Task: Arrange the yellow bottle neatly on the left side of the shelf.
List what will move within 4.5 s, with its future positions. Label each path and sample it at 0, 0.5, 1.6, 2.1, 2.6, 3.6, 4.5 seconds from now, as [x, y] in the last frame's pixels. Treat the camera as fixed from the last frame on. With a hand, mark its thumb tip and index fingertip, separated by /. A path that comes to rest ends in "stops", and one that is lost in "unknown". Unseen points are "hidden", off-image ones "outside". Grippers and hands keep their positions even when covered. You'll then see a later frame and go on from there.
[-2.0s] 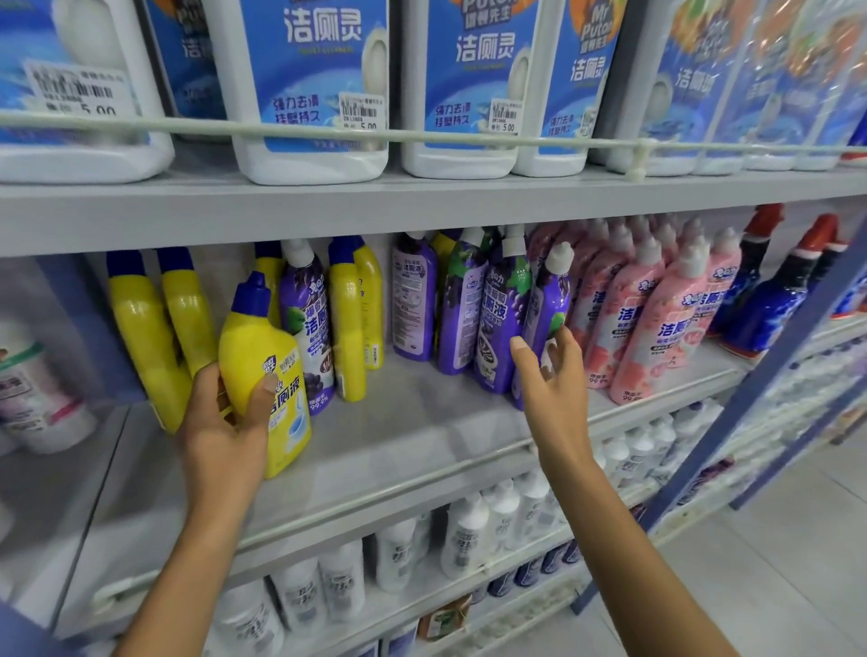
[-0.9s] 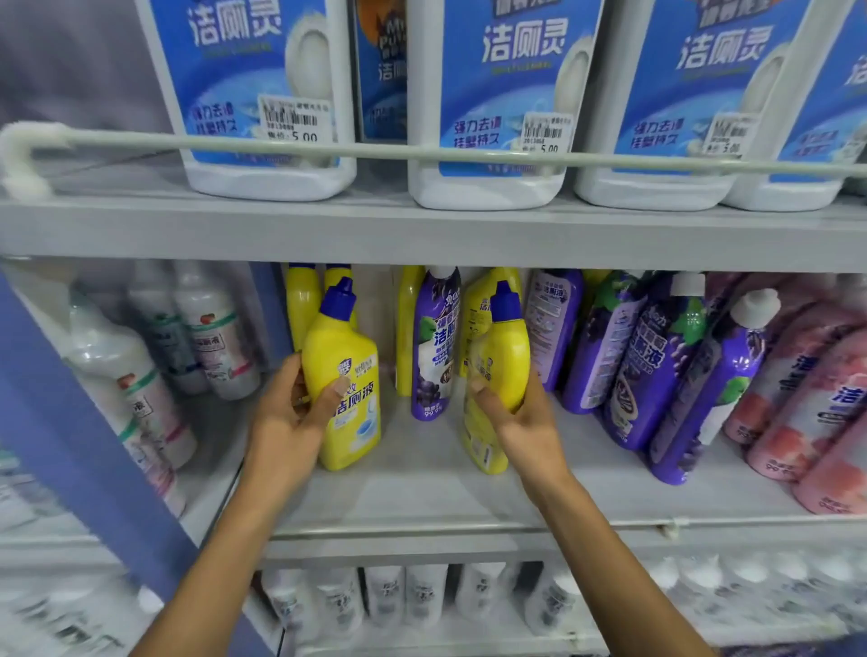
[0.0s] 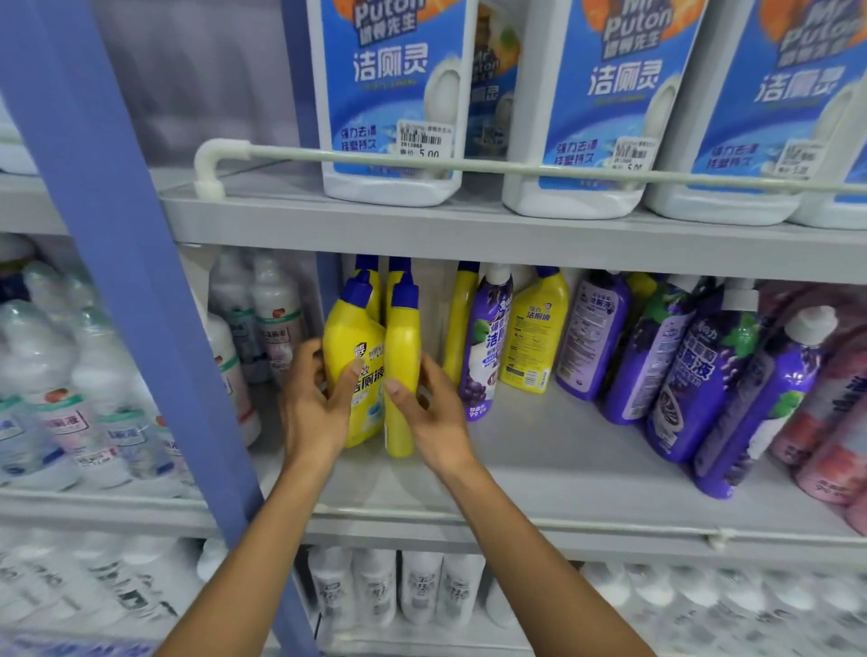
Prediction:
yellow bottle with blue cap: [354, 363] [349, 354] [351, 353] [348, 358] [351, 342] stops
yellow bottle with blue cap: [459, 322] [459, 322] [459, 322] [459, 322] [459, 322] [476, 339] [397, 408]
yellow bottle with blue cap: [535, 332] [535, 332] [535, 332] [535, 332] [535, 332] [541, 344] [480, 385]
purple bottle with white cap: [485, 343] [485, 343] [642, 396] [673, 398] [680, 392] stops
left hand: [358, 357]/[334, 346] [360, 353]/[337, 346] [362, 354]/[343, 349] [356, 358]/[342, 351] [436, 377]/[409, 345] [487, 324]/[471, 320] [415, 421]/[402, 393]
right hand: [389, 379]/[404, 353] [389, 364]/[408, 343] [611, 416]/[643, 384] [646, 403]/[696, 385] [621, 401]/[655, 371] [532, 324]/[553, 328] [467, 391]/[481, 359]

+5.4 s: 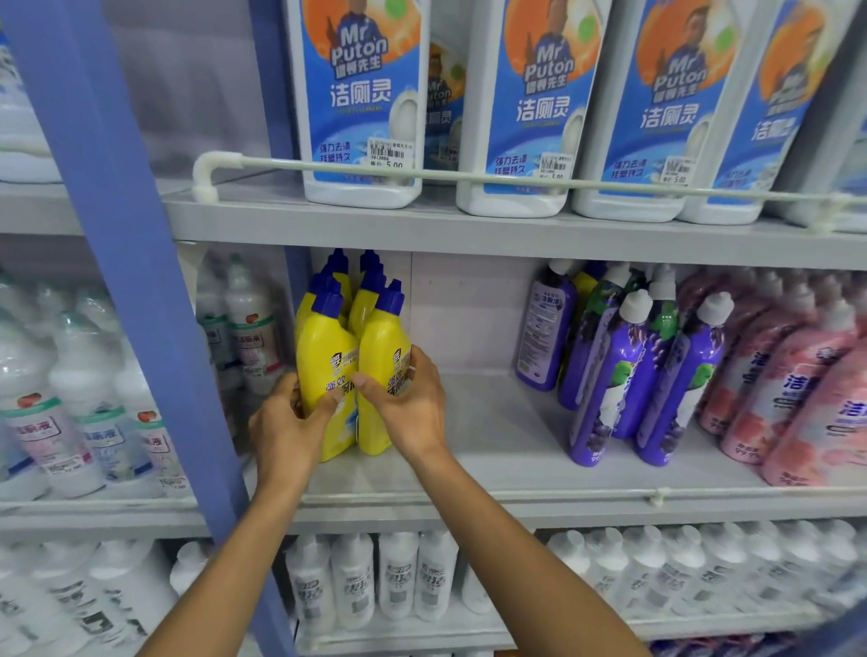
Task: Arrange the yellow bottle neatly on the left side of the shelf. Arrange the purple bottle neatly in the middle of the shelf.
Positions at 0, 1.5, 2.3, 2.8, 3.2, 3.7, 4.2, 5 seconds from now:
purple bottle with white cap: [611, 381] [611, 381] [625, 380] [543, 373] [493, 347] [472, 338] stops
purple bottle with white cap: [683, 381] [683, 381] [686, 384] [614, 374] [538, 342] [521, 337] stops
purple bottle with white cap: [591, 332] [591, 332] [591, 332] [591, 332] [591, 332] [591, 332] [600, 336] [583, 348]
left hand: [343, 387]/[321, 389] [410, 395]/[421, 384] [626, 394]/[616, 372] [556, 384]/[530, 360] [508, 352]/[484, 341] [483, 340]/[465, 326] stops
right hand: [351, 372]/[393, 348] [589, 384]/[535, 383] [704, 369]/[692, 361] [619, 364]/[620, 363] [529, 340]/[555, 335] [523, 343]/[537, 337] [585, 279]/[617, 278] [595, 324]/[624, 288]

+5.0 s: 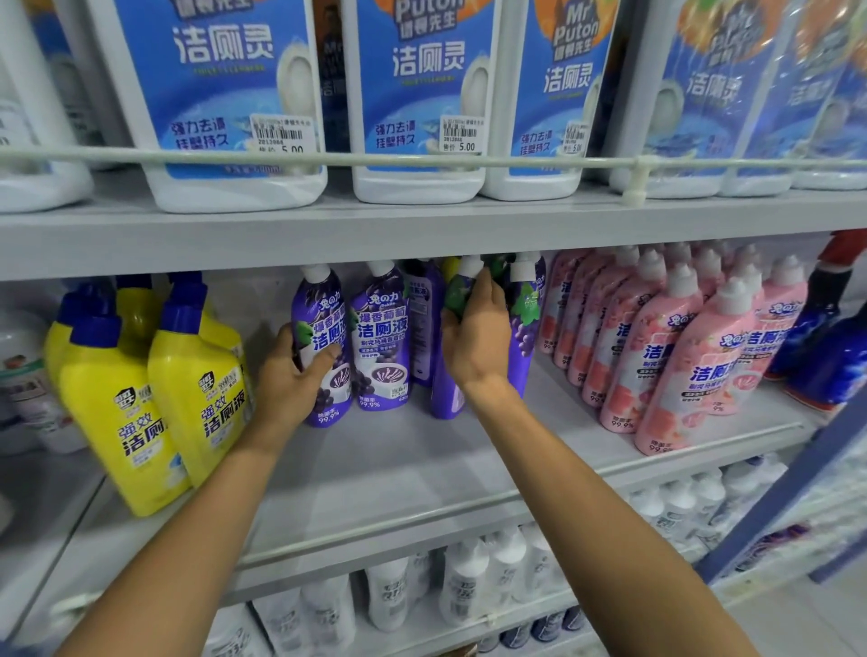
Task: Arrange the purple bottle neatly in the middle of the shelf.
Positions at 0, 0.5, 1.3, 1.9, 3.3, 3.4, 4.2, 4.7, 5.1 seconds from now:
yellow bottle with blue cap: [451, 270] [451, 270] [451, 270] [451, 270] [449, 334] [449, 335] [435, 348] [424, 377] [402, 387]
purple bottle with white cap: [321, 347] [322, 346] [322, 344] [320, 346] [322, 348] [322, 347] [322, 349] [306, 372] [291, 389]
purple bottle with white cap: [458, 339] [485, 373] [565, 358] [550, 334] stops
left hand: [340, 346]/[317, 336] [336, 347]/[316, 336] [339, 348]/[317, 338] [335, 352]/[315, 340] [335, 349]/[311, 336] [335, 349]/[312, 336] [334, 350]/[312, 338] [322, 384]/[303, 366] [321, 401]/[293, 379]
right hand: [459, 314]/[485, 271] [473, 376]/[485, 353] [553, 330]/[590, 303] [462, 240]/[456, 246] [444, 260]/[453, 262] [440, 263]/[463, 264] [424, 335]/[441, 314] [414, 382]/[418, 349] [382, 394]/[407, 349]

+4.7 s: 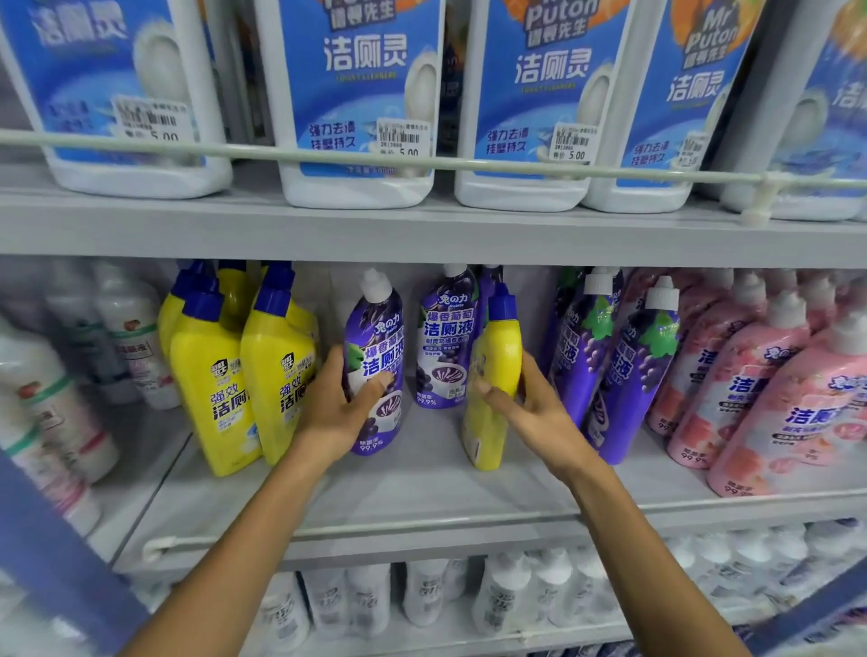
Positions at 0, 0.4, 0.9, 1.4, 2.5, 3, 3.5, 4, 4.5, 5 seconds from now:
yellow bottle with blue cap: [493, 382] [468, 389] [378, 396] [295, 403] [303, 403] stops
purple bottle with white cap: [375, 363] [360, 376] [243, 409] [204, 434] [447, 388] [436, 389] [444, 381] [446, 378] stops
purple bottle with white cap: [634, 373] [634, 373] [634, 373] [634, 373] [644, 374] [608, 396] [585, 370] [567, 383] [537, 379] [522, 375]
left hand: [387, 376]/[371, 357] [386, 392]/[362, 369] [275, 445]/[261, 406] [228, 478]/[215, 427] [487, 411]/[463, 383] [469, 413]/[448, 385] [473, 403]/[455, 377] [472, 403]/[448, 376] [473, 401]/[455, 375] [472, 399]/[455, 373]
right hand: [479, 385]/[484, 352] [447, 394]/[472, 351] [351, 412]/[388, 374] [282, 410]/[306, 370] [634, 363]/[658, 338] [575, 411]/[603, 384] [544, 389]/[595, 366] [531, 400]/[582, 368] [516, 413]/[550, 368] [520, 405]/[538, 373]

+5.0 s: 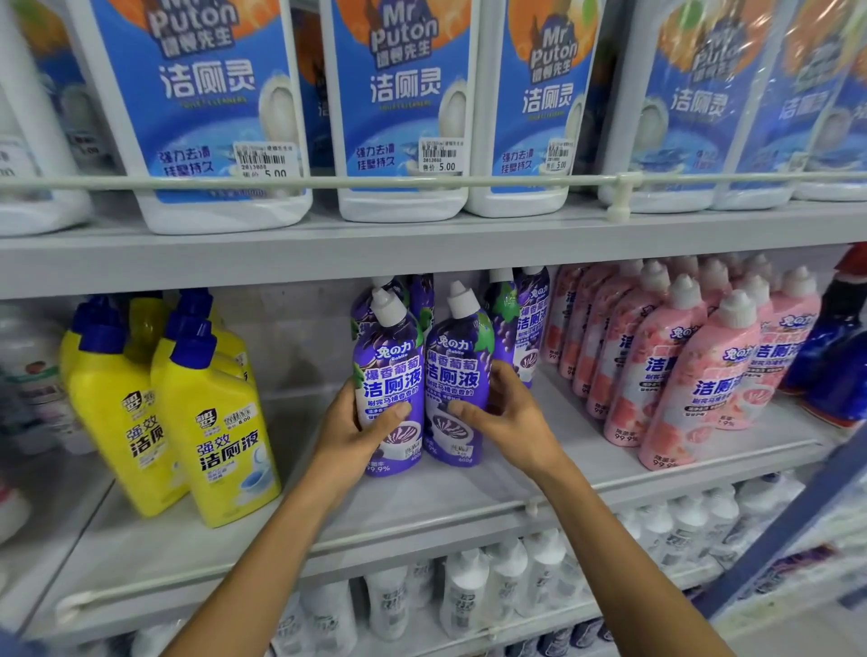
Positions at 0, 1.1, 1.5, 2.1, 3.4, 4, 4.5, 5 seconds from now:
purple bottle with white cap: [389, 386] [413, 400] stops
purple bottle with white cap: [370, 303] [370, 303] [370, 303] [374, 314] [365, 316] [380, 315] [383, 316] [388, 311]
purple bottle with white cap: [458, 377] [481, 386] stops
purple bottle with white cap: [501, 314] [501, 314] [501, 314] [501, 314] [489, 299] [475, 303] stops
left hand: [406, 406]/[390, 382] [437, 422]/[419, 391] [433, 368]/[427, 332] [364, 262]/[391, 270] [388, 338]/[374, 324] [414, 321]/[400, 319] [401, 332]/[404, 325] [443, 415]/[395, 335]
right hand: [455, 406]/[473, 373] [494, 413]/[493, 384] [493, 342]/[497, 314] [531, 258]/[521, 274] [483, 311]/[475, 298] [486, 308]/[467, 296] [485, 329]/[468, 313] [498, 363]/[490, 325]

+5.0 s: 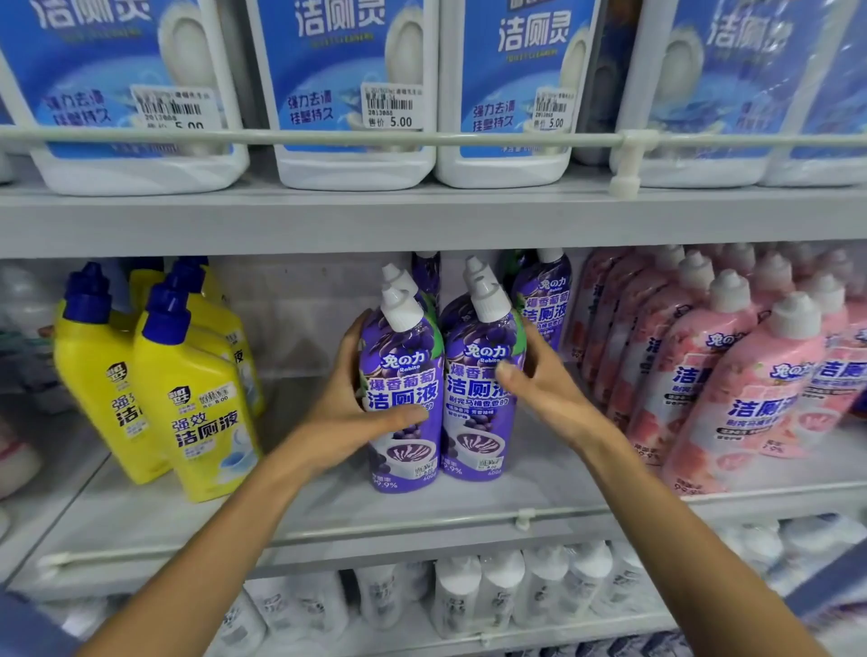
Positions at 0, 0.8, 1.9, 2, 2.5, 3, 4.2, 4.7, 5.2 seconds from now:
purple bottle with white cap: [401, 393] [367, 370] [335, 364] [328, 365] [325, 362] [322, 360] [324, 364] [332, 363] [334, 365]
purple bottle with white cap: [390, 295] [362, 278] [335, 279] [330, 280] [324, 279] [328, 277] [334, 280] [344, 277] [343, 281]
purple bottle with white cap: [481, 383] [442, 365] [406, 356] [400, 356] stops
purple bottle with white cap: [470, 291] [430, 275] [391, 280] [383, 281] stops
purple bottle with white cap: [427, 279] [427, 279] [427, 279] [427, 279] [427, 279] [426, 301] [477, 334] [534, 340] [523, 345]
left hand: [426, 413]/[386, 322] [396, 411]/[361, 348] [362, 399]/[336, 348] [358, 395]/[328, 345] [357, 395]/[326, 346] [362, 397]/[329, 348] [359, 396]/[336, 351] [358, 398]/[343, 351] [365, 404]/[343, 354]
right hand: [488, 361]/[492, 317] [415, 391]/[449, 340] [381, 377]/[408, 332] [375, 374]/[399, 333] [378, 366]/[393, 333] [436, 242]/[434, 241] [448, 298]/[494, 283] [519, 298]/[555, 292] [521, 250]/[524, 233]

